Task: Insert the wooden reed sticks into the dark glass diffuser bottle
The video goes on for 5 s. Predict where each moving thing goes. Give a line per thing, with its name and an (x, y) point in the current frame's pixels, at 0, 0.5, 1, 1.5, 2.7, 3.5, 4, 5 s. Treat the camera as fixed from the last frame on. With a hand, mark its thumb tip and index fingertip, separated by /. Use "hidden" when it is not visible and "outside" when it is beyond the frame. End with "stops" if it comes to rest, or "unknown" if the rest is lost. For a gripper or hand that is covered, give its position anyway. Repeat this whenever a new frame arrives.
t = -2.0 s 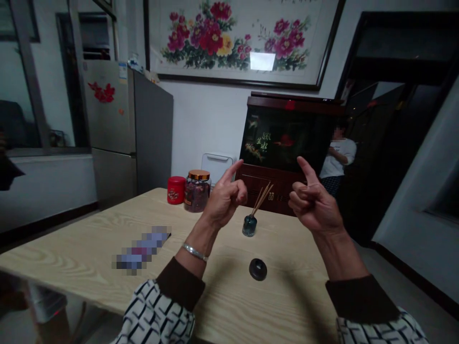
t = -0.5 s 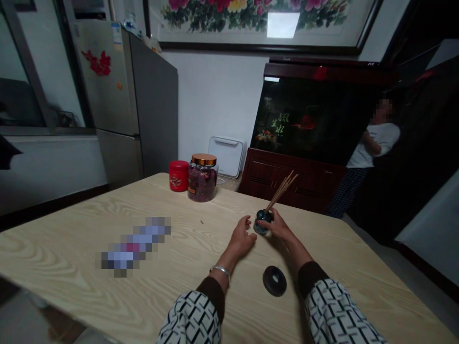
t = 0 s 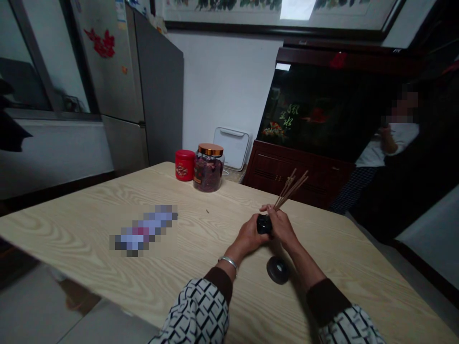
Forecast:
dark glass diffuser bottle: (264, 226) (265, 227) (264, 226) (264, 227) (263, 227) (264, 227) (263, 228) (267, 245)
round dark lid with center hole: (278, 269) (278, 269) (278, 268) (279, 207) (270, 213) (270, 215) (268, 216) (273, 224)
bunch of wooden reed sticks: (289, 189) (306, 241) (311, 264) stops
left hand: (273, 238)/(266, 218) (273, 240)/(265, 219) (274, 240)/(265, 219) (274, 240)/(265, 219) (272, 240)/(265, 220) (273, 240)/(265, 219) (272, 240)/(265, 219) (250, 244)/(252, 224)
right hand: (269, 205)/(264, 208) (311, 245)/(317, 252) (279, 280)/(274, 252) (276, 209)/(286, 203) (274, 225)/(264, 205) (278, 224)/(269, 195) (272, 224)/(267, 201) (268, 232)/(268, 220)

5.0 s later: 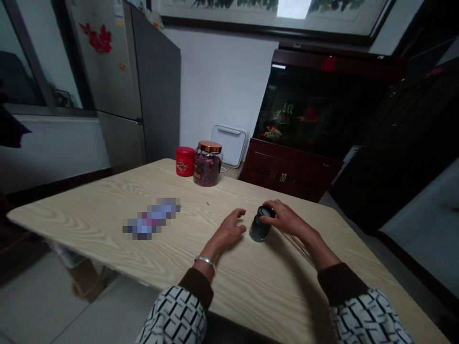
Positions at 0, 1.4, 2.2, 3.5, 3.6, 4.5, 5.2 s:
dark glass diffuser bottle: (260, 226) (284, 256) hidden (260, 235) stops
round dark lid with center hole: (266, 212) (287, 234) (266, 221) (263, 231) (265, 231) (278, 254) (273, 258)
left hand: (246, 229)/(248, 213) (239, 169)/(239, 216) unknown
right hand: (261, 218)/(261, 209) (379, 191)/(354, 235) (253, 216)/(269, 217) (258, 225)/(264, 215) (259, 227)/(263, 221) (282, 260)/(276, 246) (307, 248)/(307, 251)

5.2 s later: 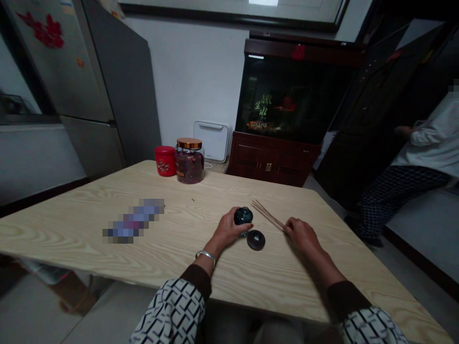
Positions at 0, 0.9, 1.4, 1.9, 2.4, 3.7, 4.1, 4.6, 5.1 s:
wooden reed stick: (279, 224) (282, 177) (277, 173) (263, 177) (256, 180) stops
wooden reed stick: hidden hidden hidden hidden (274, 218) (284, 192) (282, 182) (253, 183) (255, 183)
right hand: (288, 227)/(288, 229) (276, 189)/(278, 185) (262, 191)/(262, 188) (252, 200)/(252, 197) (276, 214)/(276, 216) (286, 198)/(285, 198) (286, 186)/(288, 186) (257, 193)/(259, 194) (271, 225)/(273, 226)

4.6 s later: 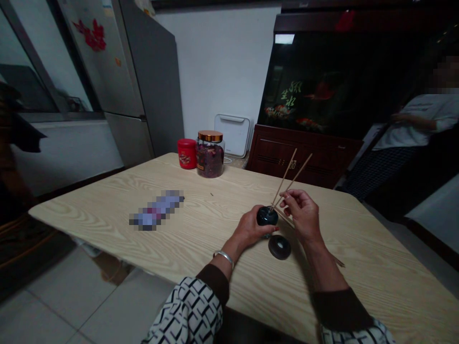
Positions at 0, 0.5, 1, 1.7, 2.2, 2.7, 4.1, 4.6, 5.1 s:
wooden reed stick: hidden (295, 226) (297, 208) (329, 187) (285, 179) stops
wooden reed stick: hidden hidden hidden hidden hidden (298, 226) (336, 186) (304, 186) (299, 187)
right hand: (285, 194)/(286, 195) (297, 230)/(298, 232) (298, 210)/(298, 213) (317, 191)/(318, 190) (291, 198)/(289, 199) (300, 226)/(299, 228) (318, 194)/(321, 192) (287, 203)/(284, 202) (299, 229)/(299, 232)

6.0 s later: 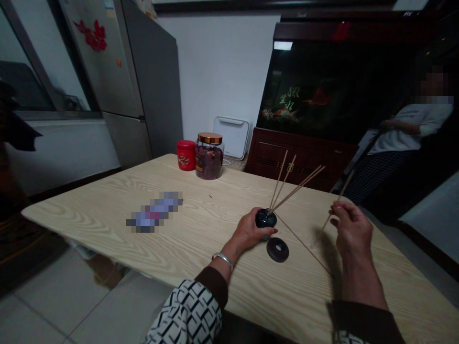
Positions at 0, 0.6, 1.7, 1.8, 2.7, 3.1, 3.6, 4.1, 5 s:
dark glass diffuser bottle: (265, 221) (266, 221) (266, 221) (266, 221) (267, 221) (266, 221) (266, 221) (266, 220) (270, 199)
bunch of wooden reed sticks: hidden hidden hidden hidden hidden hidden hidden (284, 187) (289, 167)
wooden reed stick: (334, 209) (336, 195) (297, 185) (297, 185) (297, 185) hidden hidden hidden hidden
wooden reed stick: (305, 246) (305, 246) (303, 243) (303, 244) (324, 200) (333, 194) (292, 190) hidden hidden
left hand: (277, 232)/(267, 213) (277, 232)/(267, 213) (277, 232)/(267, 213) (277, 232)/(267, 213) (277, 232)/(267, 213) (277, 232)/(267, 213) (275, 232)/(267, 212) (272, 236)/(265, 209) (260, 226)/(263, 216)
right hand: (335, 206)/(338, 205) (325, 198)/(329, 199) (302, 241)/(303, 243) (303, 240)/(303, 242) (316, 206)/(319, 202) (305, 201)/(311, 201) (276, 208)/(276, 210) (264, 225)/(268, 212) (274, 212)/(278, 209)

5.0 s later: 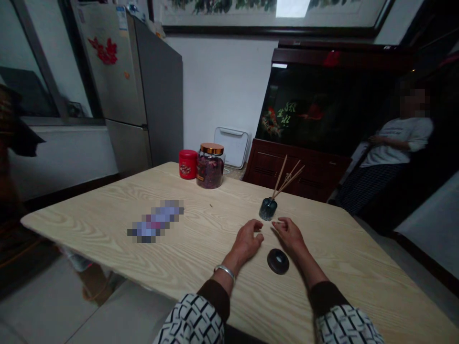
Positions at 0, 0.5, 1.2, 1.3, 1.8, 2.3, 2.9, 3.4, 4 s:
dark glass diffuser bottle: (268, 209) (268, 209) (268, 209) (268, 209) (268, 209) (262, 224) stops
round dark lid with center hole: (278, 261) (278, 261) (278, 261) (278, 261) (278, 261) (278, 261) (278, 261) (275, 261) (269, 208)
bunch of wooden reed sticks: (285, 180) (285, 180) (285, 180) (285, 180) (285, 178) (281, 187) (303, 234) (301, 241) (301, 241)
left hand: (260, 237)/(263, 227) (281, 191)/(275, 148) (261, 206)/(259, 172) (260, 204)/(260, 175) (259, 227)/(257, 214) (271, 234)/(264, 217) stops
right hand: (273, 222)/(277, 219) (365, 196)/(355, 155) (348, 213)/(339, 184) (342, 211)/(332, 186) (264, 209)/(271, 199) (263, 205)/(258, 208) (307, 239)/(311, 242) (276, 276)/(271, 254) (266, 211)/(276, 208)

